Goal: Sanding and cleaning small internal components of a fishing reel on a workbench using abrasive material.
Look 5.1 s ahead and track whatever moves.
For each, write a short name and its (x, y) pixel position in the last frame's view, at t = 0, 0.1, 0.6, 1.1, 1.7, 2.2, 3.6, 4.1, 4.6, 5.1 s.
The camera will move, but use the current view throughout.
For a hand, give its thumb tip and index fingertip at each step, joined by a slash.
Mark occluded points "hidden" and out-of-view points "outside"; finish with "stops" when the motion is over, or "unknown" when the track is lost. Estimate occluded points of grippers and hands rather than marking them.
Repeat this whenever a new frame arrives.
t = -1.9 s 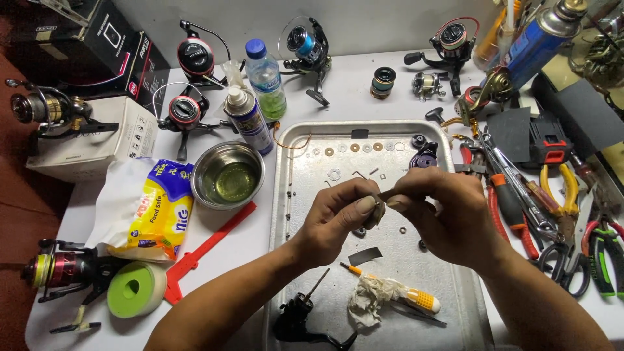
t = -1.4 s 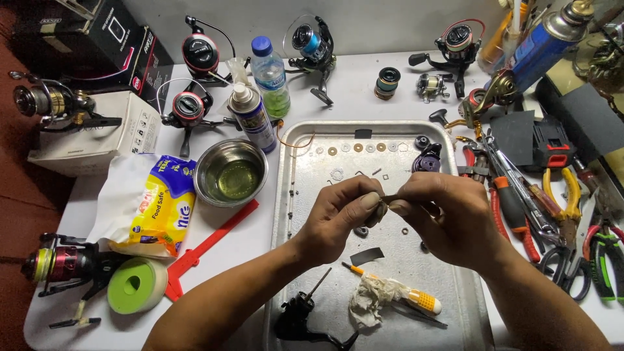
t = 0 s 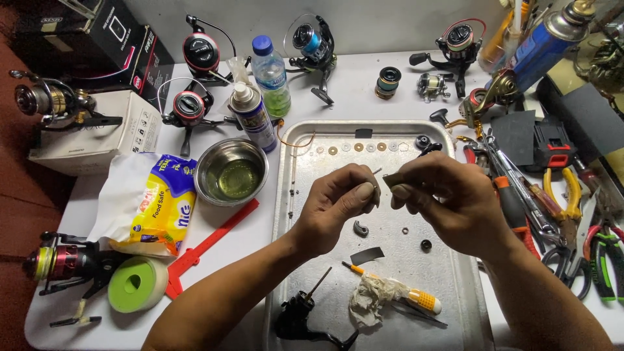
small folded sandpaper piece with yellowish backing: (393, 180) (391, 183) (387, 188) (386, 189) (386, 188) (385, 193) (386, 197) (386, 197) (386, 196) (394, 186)
small metal reel gear: (375, 196) (376, 198) (377, 203) (375, 202) (375, 202) (376, 203) (377, 204) (378, 204) (379, 206) (381, 212)
left hand: (366, 185)/(377, 194) (368, 186)/(378, 198) (371, 193)/(381, 204) (370, 190)/(379, 202) (370, 190)/(380, 204) (370, 192)/(377, 207) (373, 195)/(381, 209) (373, 193)/(382, 209) (377, 198)/(388, 210) (377, 201)/(389, 213)
right hand: (397, 188)/(391, 180) (399, 189)/(392, 184) (394, 195)/(386, 188) (392, 199)/(384, 192) (391, 199)/(384, 192) (393, 199)/(388, 195) (385, 198)/(380, 195) (389, 201)/(385, 200) (389, 202)/(387, 204) (395, 189)/(392, 189)

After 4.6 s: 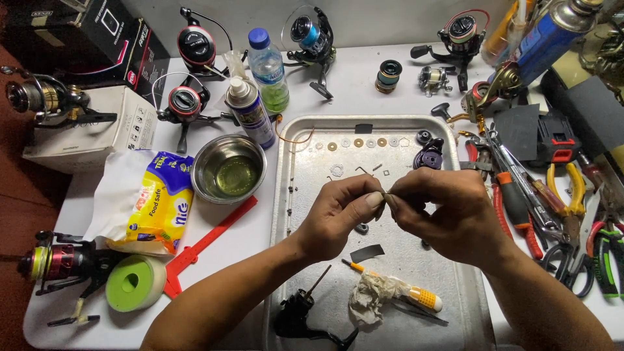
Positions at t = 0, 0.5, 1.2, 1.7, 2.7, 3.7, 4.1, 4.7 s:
small folded sandpaper piece with yellowish backing: (386, 196) (395, 185) (389, 196) stops
right hand: (389, 202)/(388, 203) (396, 189)/(393, 189) (397, 205)/(393, 209) (393, 202)/(392, 208) (390, 200)/(389, 203) (391, 201)/(388, 203) (394, 199)/(393, 204) (392, 196)/(391, 203)

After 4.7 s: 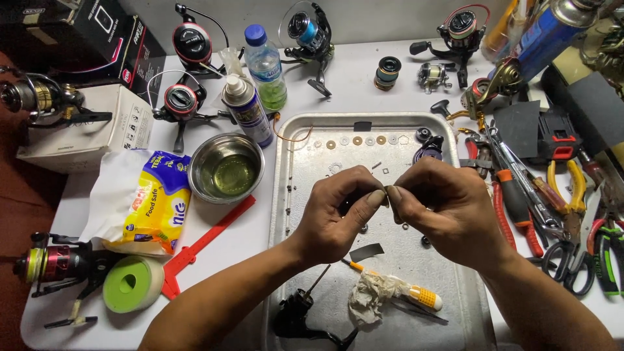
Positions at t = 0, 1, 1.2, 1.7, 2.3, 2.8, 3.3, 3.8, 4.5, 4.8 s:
small folded sandpaper piece with yellowish backing: (388, 189) (386, 187) (386, 187) (392, 185) (406, 160) (389, 187) (387, 210) (394, 225) hidden hidden
left hand: (380, 195)/(389, 202) (379, 191)/(386, 200) (377, 188)/(386, 196) (388, 198)/(395, 202) (372, 194)/(381, 202) (219, 166)/(222, 165) (226, 169)/(228, 175) (226, 173)/(226, 173) (202, 173)/(207, 168) (206, 170)/(206, 164)
right hand: (391, 194)/(390, 201) (387, 191)/(386, 198) (388, 193)/(387, 198) (390, 184)/(389, 189) (407, 164)/(414, 172) (389, 187)/(396, 195) (385, 212)/(390, 211) (372, 200)/(372, 192) (234, 167)/(240, 165) (234, 165)/(239, 164)

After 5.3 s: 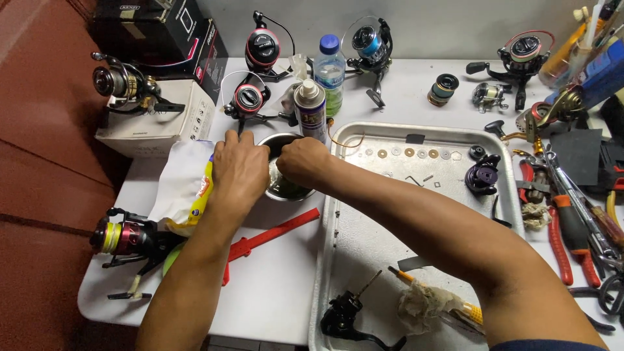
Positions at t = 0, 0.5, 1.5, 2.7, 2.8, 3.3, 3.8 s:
crumpled stained white tissue: (423, 307) (423, 307) (423, 307) (445, 237) (439, 233) (449, 227) (442, 236)
left hand: (262, 157)/(263, 158) (260, 162)/(264, 163) (279, 185)/(274, 177) (442, 230)/(444, 237) (437, 230)/(440, 237) (431, 225)/(439, 234) (423, 234)/(435, 232)
right hand: (289, 164)/(295, 167) (285, 173)/(290, 170) (312, 173)/(309, 168) (448, 236)/(444, 229) (437, 244)/(438, 232) (464, 226)/(458, 216) (459, 235)/(451, 215)

